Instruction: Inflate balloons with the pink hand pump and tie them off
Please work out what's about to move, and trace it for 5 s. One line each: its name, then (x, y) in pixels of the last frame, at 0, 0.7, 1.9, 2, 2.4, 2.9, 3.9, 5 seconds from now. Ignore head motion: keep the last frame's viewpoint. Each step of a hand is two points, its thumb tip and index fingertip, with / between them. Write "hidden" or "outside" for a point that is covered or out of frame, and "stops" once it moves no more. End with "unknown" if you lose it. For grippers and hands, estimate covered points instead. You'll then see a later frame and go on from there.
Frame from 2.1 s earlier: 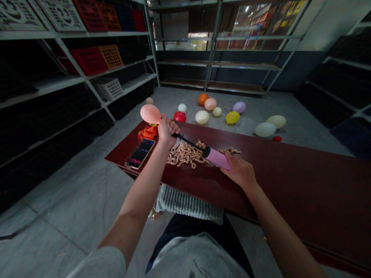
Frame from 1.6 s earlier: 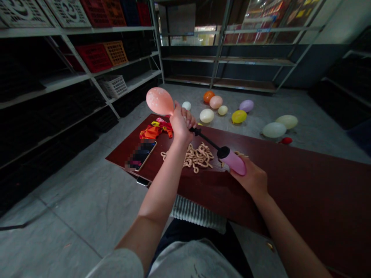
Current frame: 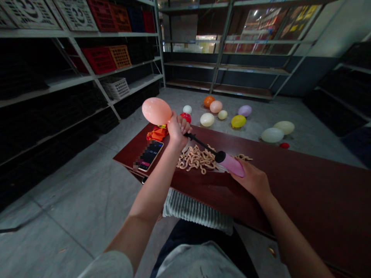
peach balloon with white print: (157, 111) (203, 99) (148, 115) (141, 104) (187, 61) (215, 94) (132, 107) (204, 98)
pink hand pump: (226, 161) (244, 157) (227, 158) (224, 151) (237, 147) (239, 148) (218, 154) (233, 148)
left hand: (172, 108)/(178, 126) (222, 101)/(225, 122) (167, 110)/(173, 127) (163, 99)/(171, 120) (208, 68)/(213, 98) (233, 104)/(232, 122) (158, 102)/(165, 120) (224, 106)/(222, 122)
right hand: (233, 170)/(235, 159) (240, 166)/(247, 159) (230, 165)/(234, 155) (227, 160)/(231, 150) (229, 156)/(236, 149) (232, 155)/(238, 149) (222, 161)/(224, 153) (228, 156)/(233, 151)

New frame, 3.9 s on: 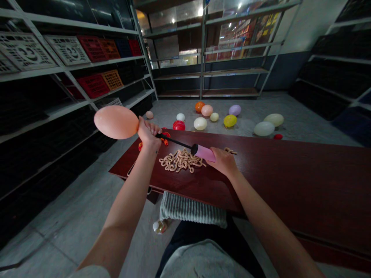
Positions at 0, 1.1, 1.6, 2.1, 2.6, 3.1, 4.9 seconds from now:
peach balloon with white print: (117, 122) (179, 106) (139, 127) (111, 90) (195, 65) (173, 108) (207, 84)
pink hand pump: (201, 151) (214, 144) (201, 152) (205, 147) (222, 140) (211, 145) (223, 141)
left hand: (139, 115)/(147, 129) (198, 110)/(198, 123) (160, 121)/(165, 134) (143, 89)/(157, 115) (216, 77)/(213, 101) (192, 111)/(195, 125) (226, 98)/(220, 116)
right hand: (209, 158)/(210, 150) (213, 153)/(217, 148) (207, 159)/(209, 152) (207, 158)/(209, 151) (214, 150)/(219, 148) (210, 154)/(214, 148) (214, 149)/(219, 147)

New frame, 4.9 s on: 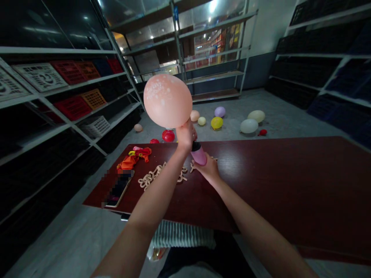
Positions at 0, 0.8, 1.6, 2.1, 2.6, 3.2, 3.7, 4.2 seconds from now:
peach balloon with white print: (168, 101) (94, 161) (146, 140) (143, 146) (139, 149) (138, 150) (138, 151) (126, 155)
pink hand pump: (198, 153) (176, 169) (190, 158) (189, 158) (211, 160) (188, 154) (192, 154) (205, 150)
left hand: (189, 111)/(187, 129) (121, 149)/(125, 160) (162, 136)/(166, 148) (159, 140)/(164, 150) (154, 142)/(160, 150) (154, 141)/(163, 152) (153, 142)/(161, 151) (145, 143)/(151, 153)
right hand: (193, 161)/(198, 158) (188, 172)/(190, 165) (197, 165)/(203, 160) (196, 165)/(202, 158) (225, 163)/(229, 156) (197, 159)/(203, 152) (201, 158)/(204, 149) (216, 152)/(222, 145)

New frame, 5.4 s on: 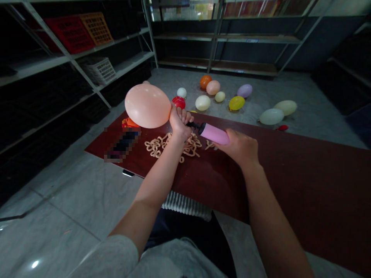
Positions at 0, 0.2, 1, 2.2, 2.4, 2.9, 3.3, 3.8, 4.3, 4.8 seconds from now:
peach balloon with white print: (148, 106) (142, 107) (151, 106) (124, 106) (128, 105) (148, 104) (143, 109) (118, 107) (133, 98) (147, 106)
pink hand pump: (210, 133) (219, 134) (209, 135) (227, 133) (223, 134) (211, 135) (214, 133) (235, 132) (218, 136) (212, 134)
left hand: (172, 102)/(178, 117) (166, 102)/(173, 116) (174, 102)/(181, 119) (151, 94)/(161, 113) (153, 92)/(164, 114) (173, 103)/(182, 120) (169, 103)/(176, 118) (148, 95)/(164, 114) (161, 95)/(174, 116) (175, 103)/(183, 120)
right hand: (214, 142)/(225, 137) (224, 141)/(234, 134) (214, 145)/(225, 140) (231, 141)/(240, 134) (228, 143)/(237, 138) (214, 145)/(223, 139) (221, 139)/(229, 133) (239, 138)/(246, 131) (221, 147)/(229, 141) (215, 143)/(225, 137)

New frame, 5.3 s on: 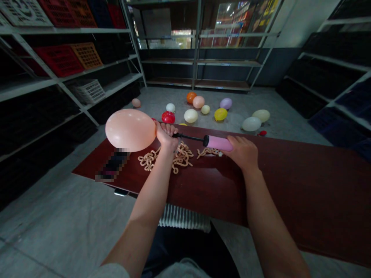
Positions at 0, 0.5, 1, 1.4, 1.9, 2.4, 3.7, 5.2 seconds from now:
peach balloon with white print: (131, 130) (127, 130) (142, 122) (134, 127) (121, 121) (155, 102) (128, 116) (127, 117)
pink hand pump: (213, 142) (219, 143) (203, 146) (203, 142) (214, 143) (211, 139) (221, 140) (223, 138)
left hand: (155, 119)/(164, 132) (154, 118)/(161, 132) (171, 120)/(177, 136) (161, 120)/(170, 132) (152, 114)/(159, 128) (182, 104)/(187, 122) (158, 110)/(166, 125) (155, 110)/(163, 124)
right hand: (222, 147)/(228, 140) (226, 150)/(232, 146) (208, 155)/(214, 149) (210, 148)/(216, 142) (219, 149)/(226, 145) (212, 148)/(221, 145) (228, 146)/(235, 143) (231, 144)/(238, 138)

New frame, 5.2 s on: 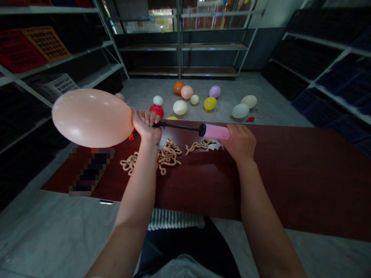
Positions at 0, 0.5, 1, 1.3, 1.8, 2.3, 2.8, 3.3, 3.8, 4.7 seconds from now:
peach balloon with white print: (93, 117) (99, 106) (118, 112) (110, 117) (82, 113) (109, 107) (117, 113) (106, 120) (90, 113) (105, 113)
pink hand pump: (210, 131) (197, 136) (193, 135) (195, 133) (214, 131) (199, 136) (194, 134) (209, 132) (202, 136) (195, 134)
left hand: (130, 105)/(142, 122) (142, 104)/(155, 122) (152, 108)/(161, 124) (146, 110)/(153, 123) (131, 104)/(142, 120) (147, 103)/(160, 122) (150, 108)/(161, 124) (143, 110)/(150, 123) (136, 106)/(148, 122) (149, 108)/(157, 123)
right hand: (220, 135)/(226, 129) (202, 145)/(212, 139) (200, 141)/(208, 135) (207, 137)/(211, 130) (224, 135)/(230, 130) (206, 146)/(214, 139) (203, 141)/(210, 133) (222, 135)/(225, 128) (209, 144)/(215, 138) (205, 138)/(211, 133)

